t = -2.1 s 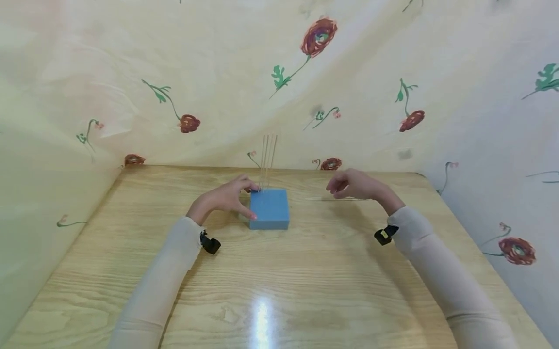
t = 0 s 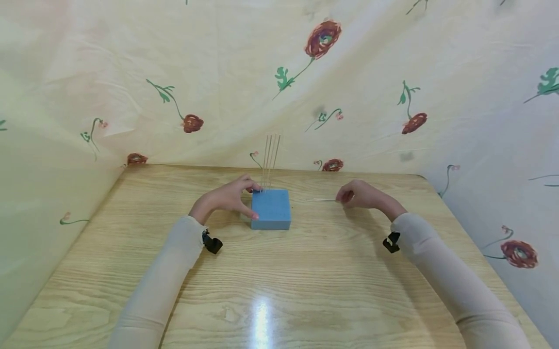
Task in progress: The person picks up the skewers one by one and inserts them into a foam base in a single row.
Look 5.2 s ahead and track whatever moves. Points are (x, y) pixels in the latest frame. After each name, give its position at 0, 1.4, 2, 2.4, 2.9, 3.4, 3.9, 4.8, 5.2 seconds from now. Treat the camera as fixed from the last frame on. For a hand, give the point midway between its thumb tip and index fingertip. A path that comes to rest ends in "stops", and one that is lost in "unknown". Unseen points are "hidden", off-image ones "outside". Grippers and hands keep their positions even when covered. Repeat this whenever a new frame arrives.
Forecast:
thin wooden skewer: (339, 201) (340, 203) (339, 208) (338, 211) (330, 201) (319, 182) (307, 172) (290, 155) (286, 153)
right hand: (350, 204) (353, 206) (353, 210) (352, 212) (345, 203) (333, 188) (318, 178) (299, 163) (294, 163)

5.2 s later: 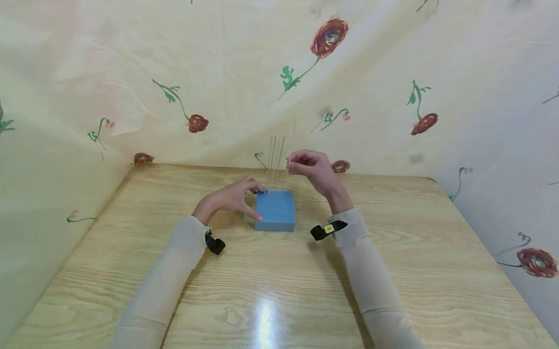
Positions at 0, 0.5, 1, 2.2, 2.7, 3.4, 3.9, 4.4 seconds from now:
thin wooden skewer: (291, 154) (283, 161) stops
right hand: (298, 163) (291, 168) (288, 170) stops

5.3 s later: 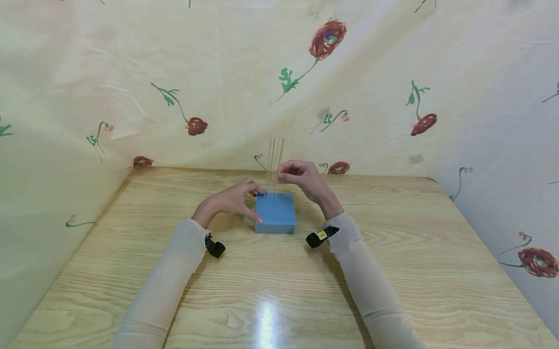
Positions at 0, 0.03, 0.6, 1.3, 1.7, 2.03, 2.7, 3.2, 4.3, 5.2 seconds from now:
right hand: (288, 175) (287, 175) (287, 175) (288, 176) (289, 176) (289, 176) (291, 175) (302, 170) (353, 195) (361, 205)

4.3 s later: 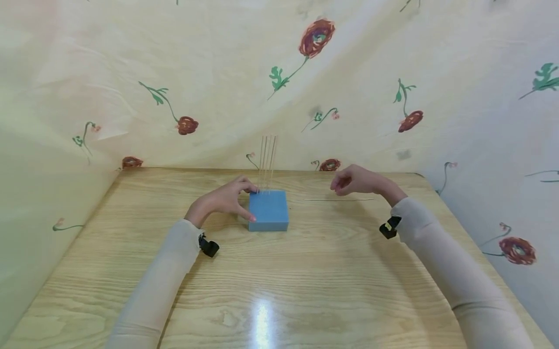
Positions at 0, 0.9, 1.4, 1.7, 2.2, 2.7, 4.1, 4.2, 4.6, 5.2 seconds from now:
thin wooden skewer: (339, 200) (339, 200) (336, 199) (336, 200) (333, 204) (333, 206) (322, 188) (317, 181) (304, 171) (289, 160)
right hand: (344, 192) (352, 202) (351, 202) (354, 204) (354, 207) (354, 208) (341, 198) (338, 195) (321, 185) (300, 175)

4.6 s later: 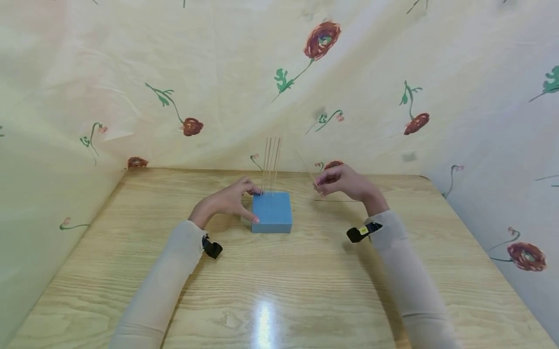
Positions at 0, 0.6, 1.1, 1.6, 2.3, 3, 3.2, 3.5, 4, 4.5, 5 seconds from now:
thin wooden skewer: (308, 173) (294, 162) (290, 160) (287, 162) (284, 162) stops
right hand: (325, 187) (304, 177) (300, 177) (294, 177) (289, 177) stops

